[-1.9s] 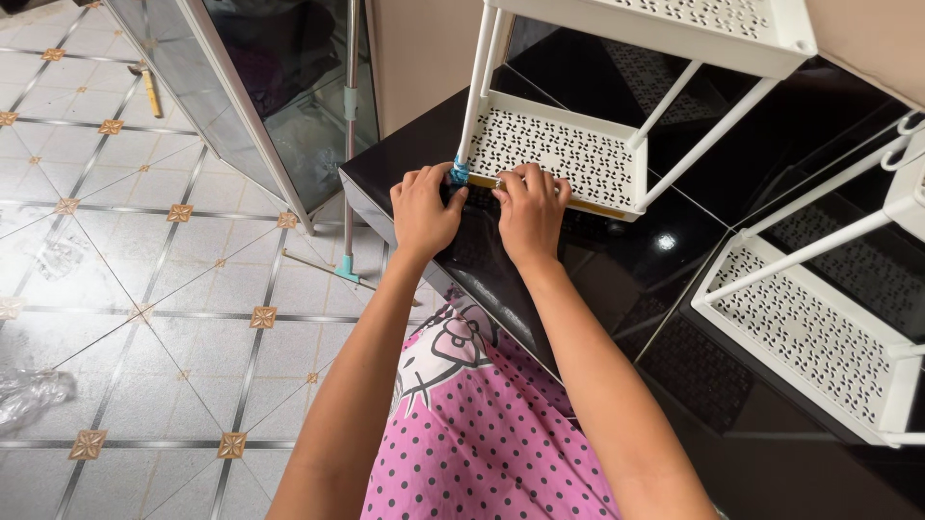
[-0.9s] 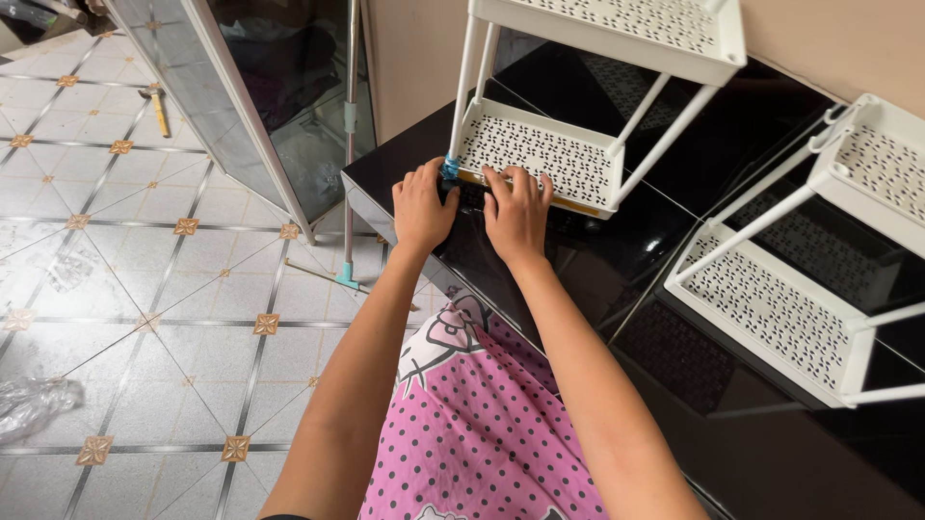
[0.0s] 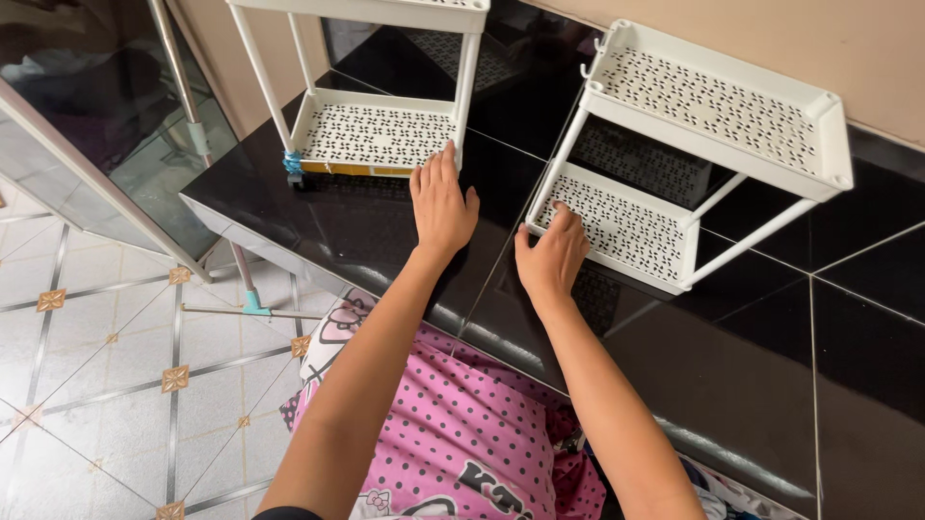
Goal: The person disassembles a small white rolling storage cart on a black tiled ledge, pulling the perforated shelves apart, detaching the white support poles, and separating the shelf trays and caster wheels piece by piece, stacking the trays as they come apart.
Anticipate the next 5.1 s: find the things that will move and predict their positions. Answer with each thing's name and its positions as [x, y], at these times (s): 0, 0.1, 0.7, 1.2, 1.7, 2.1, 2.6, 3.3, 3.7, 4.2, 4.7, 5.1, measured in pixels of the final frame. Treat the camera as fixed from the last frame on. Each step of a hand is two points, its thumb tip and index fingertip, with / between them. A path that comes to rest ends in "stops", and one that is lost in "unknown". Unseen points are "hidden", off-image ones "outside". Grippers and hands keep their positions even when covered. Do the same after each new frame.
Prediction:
white two-tier cart with wheels and yellow tape: [369, 79] [371, 80] [386, 59] [371, 45] [345, 36] stops
white two-tier perforated rack: [658, 173] [661, 174] [579, 131] [543, 112] [540, 109] [534, 105] [527, 99] stops
left hand: [470, 188]/[446, 138] [472, 189]/[445, 136] [430, 166]/[420, 143] [412, 174]/[397, 121] [450, 193]/[427, 165] [444, 181]/[412, 161] [433, 201]/[407, 164] stops
right hand: [524, 223]/[549, 206] [524, 230]/[540, 213] [470, 215]/[469, 191] [445, 202]/[448, 165] [474, 202]/[475, 175] [472, 194]/[462, 182] [444, 159]/[427, 148] [409, 164]/[423, 160] [412, 156]/[423, 156] stops

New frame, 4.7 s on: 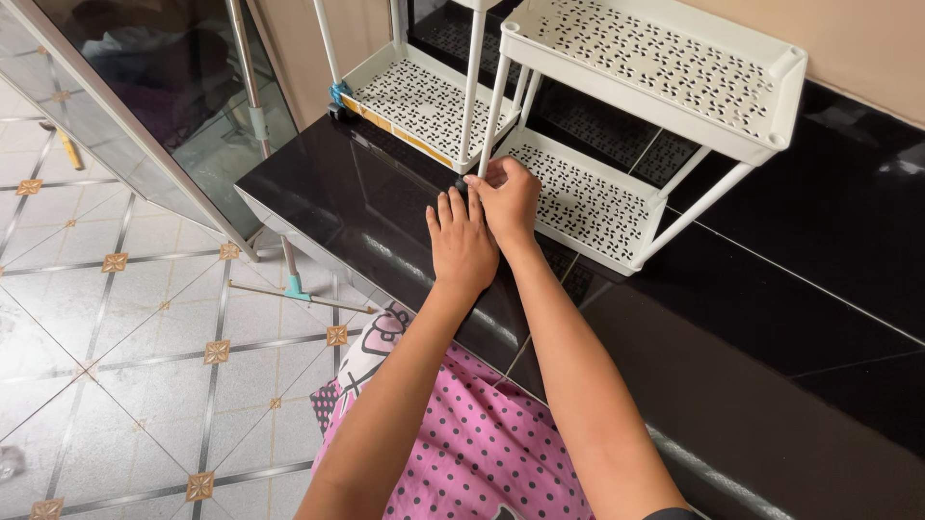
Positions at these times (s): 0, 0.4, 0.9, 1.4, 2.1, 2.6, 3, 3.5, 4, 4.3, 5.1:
white two-tier perforated rack: [613, 130] [613, 130] [613, 130] [613, 130] [613, 130] [613, 130] [613, 130] [588, 130] [577, 130] [579, 131] [589, 151]
left hand: [487, 225]/[467, 184] [487, 223]/[466, 183] [488, 223]/[467, 182] [494, 227]/[467, 186] [483, 218]/[463, 178] [481, 218]/[462, 178] [481, 217]/[455, 180] [500, 228]/[499, 209] [510, 238]/[510, 200] [524, 248]/[539, 219] [592, 263]/[554, 214]
right hand: [469, 176]/[482, 172] [473, 172]/[479, 170] [473, 163]/[480, 164] [472, 132]/[465, 154] [467, 135]/[475, 161] [467, 176]/[480, 168] [470, 174]/[479, 164] [535, 234]/[528, 211] [552, 270]/[560, 266] [599, 269]/[613, 255] [607, 236]/[606, 235]

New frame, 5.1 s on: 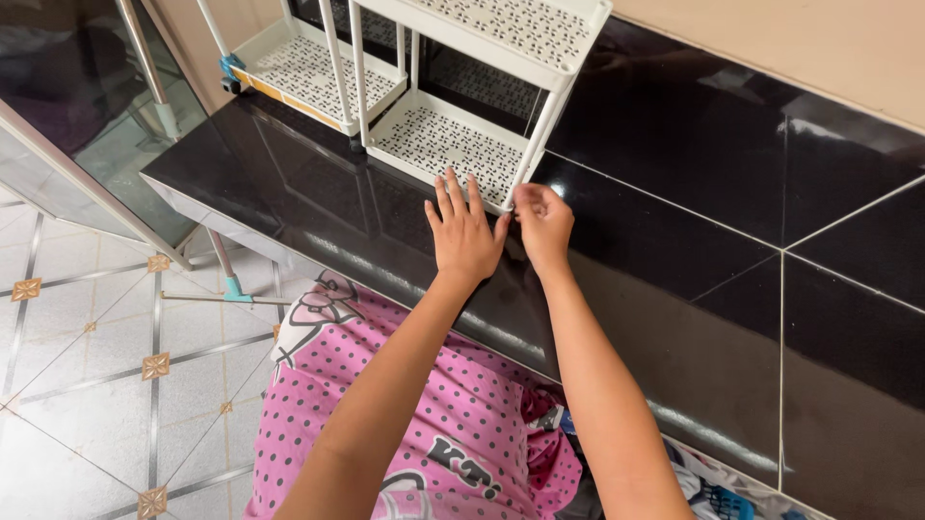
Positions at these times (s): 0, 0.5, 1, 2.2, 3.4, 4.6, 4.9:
white support pole: [535, 144] [535, 144] [535, 144] [534, 150] [538, 137] [552, 132] [553, 135]
left hand: [507, 215]/[466, 173] [507, 216]/[455, 175] [504, 219]/[457, 181] [494, 223]/[456, 181] [493, 201]/[482, 166] [525, 90]/[563, 66] [525, 91]/[562, 67]
right hand: [517, 189]/[517, 189] [500, 202]/[511, 201] [502, 200]/[513, 197] [489, 175]/[501, 190] [506, 181]/[518, 164] [541, 110]/[521, 134] [544, 105]/[526, 138]

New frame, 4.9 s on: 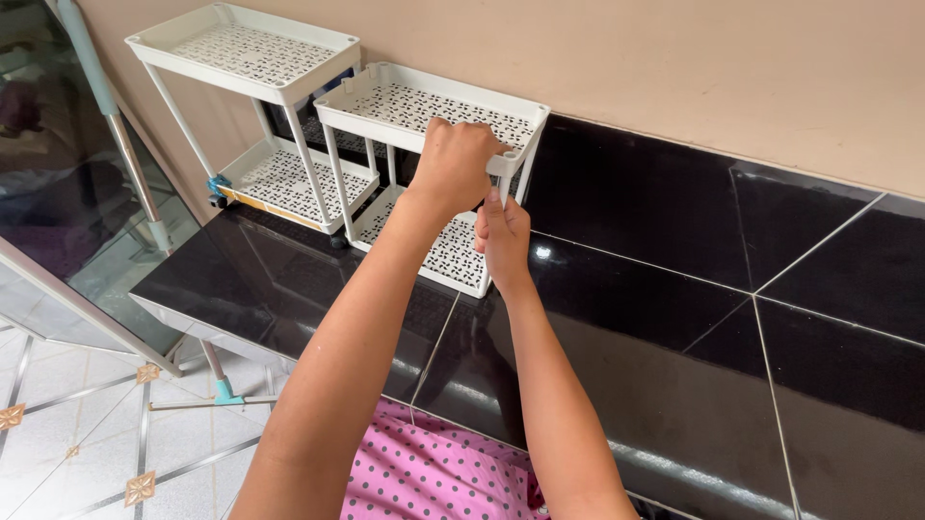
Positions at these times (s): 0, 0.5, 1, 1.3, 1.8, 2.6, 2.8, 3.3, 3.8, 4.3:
white two-tier perforated rack: [431, 176] [428, 178] [431, 181] [433, 188] [433, 188] [433, 188] [433, 188] [434, 189] [450, 193] [459, 197]
white support pole: [499, 220] [488, 248] [481, 265] [468, 261] [446, 261] [447, 243] [435, 237] [444, 236] stops
left hand: [477, 178]/[507, 154] [469, 173]/[511, 155] [468, 174]/[510, 160] [451, 187]/[495, 122] [419, 274]/[409, 243] [417, 274]/[410, 263] [423, 279]/[416, 277] [416, 276]/[413, 272] [374, 270]/[359, 256] [366, 275]/[359, 261]
right hand: [496, 189]/[485, 219] [504, 192]/[497, 227] [500, 211]/[493, 244] [512, 226]/[489, 242] [464, 254]/[452, 255] [487, 258]/[485, 245] [473, 253]/[479, 229] [433, 294]/[443, 279] [459, 276]/[465, 273] [376, 258]/[368, 239]

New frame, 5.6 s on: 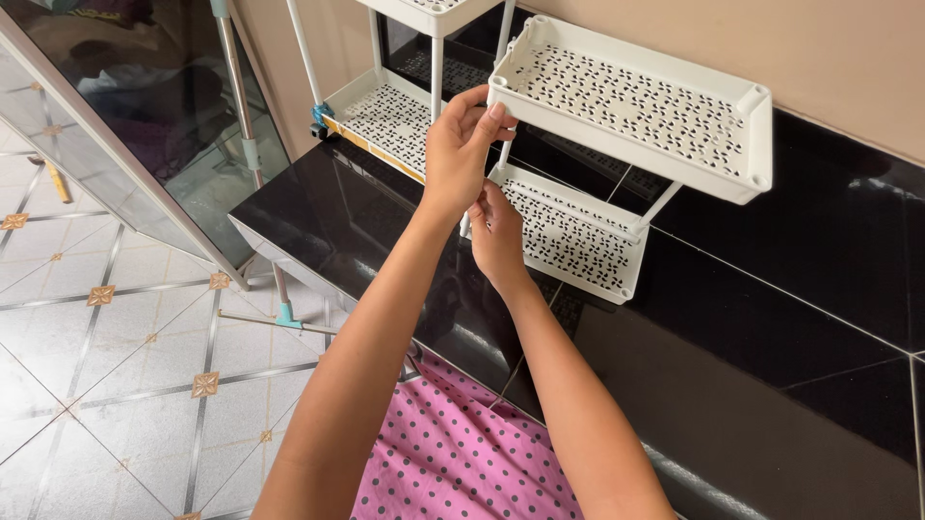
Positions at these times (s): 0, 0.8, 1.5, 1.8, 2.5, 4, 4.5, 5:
white two-tier perforated rack: [590, 168] [593, 166] [583, 168] [583, 168] [583, 168] [557, 188] [518, 173] [513, 178]
white support pole: [476, 181] [478, 182] [474, 192] [469, 185] [562, 225] [511, 236] stops
left hand: [498, 106]/[499, 88] [506, 108]/[511, 110] [499, 133]/[495, 113] [461, 152]/[459, 146] [528, 256]/[527, 253] [497, 310]/[504, 299] [465, 284]/[470, 271] [450, 264]/[462, 258]
right hand: [471, 198]/[471, 181] [478, 193]/[458, 197] [471, 208]/[461, 223] [486, 219]/[487, 211] [607, 245]/[615, 227] [568, 300]/[588, 303] [514, 337]/[505, 307] [511, 293]/[512, 262]

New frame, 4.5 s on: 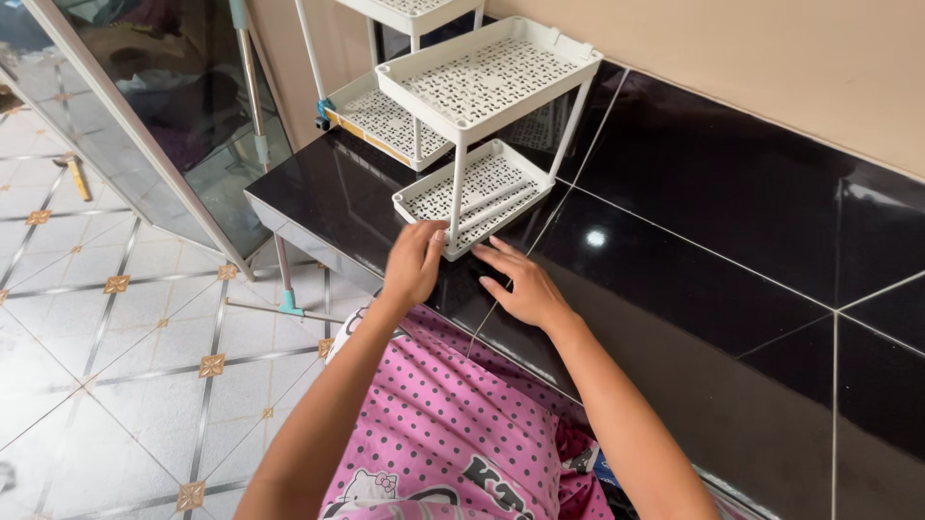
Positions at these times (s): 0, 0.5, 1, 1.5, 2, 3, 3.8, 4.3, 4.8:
white two-tier cart with wheels and yellow tape: [397, 69] [397, 69] [321, 71] [333, 76] [352, 93] [507, 120] [506, 136] stops
white two-tier perforated rack: [481, 139] [477, 143] [478, 141] [480, 146] [499, 153] [615, 206] [605, 204] stops
left hand: [439, 233]/[445, 225] [427, 218]/[439, 216] [373, 88]/[303, 66] [389, 122]/[384, 110] [409, 177]/[399, 137] [549, 242]/[536, 177] [578, 326]/[582, 308] [586, 329]/[574, 317] [577, 326]/[573, 315]
right hand: [482, 282]/[474, 255] [477, 240]/[477, 214] [462, 237]/[456, 220] [444, 252]/[446, 246] [460, 256]/[461, 251] [565, 304]/[572, 307] [603, 317]/[608, 299] [576, 315]/[589, 311] [577, 309]/[589, 309]

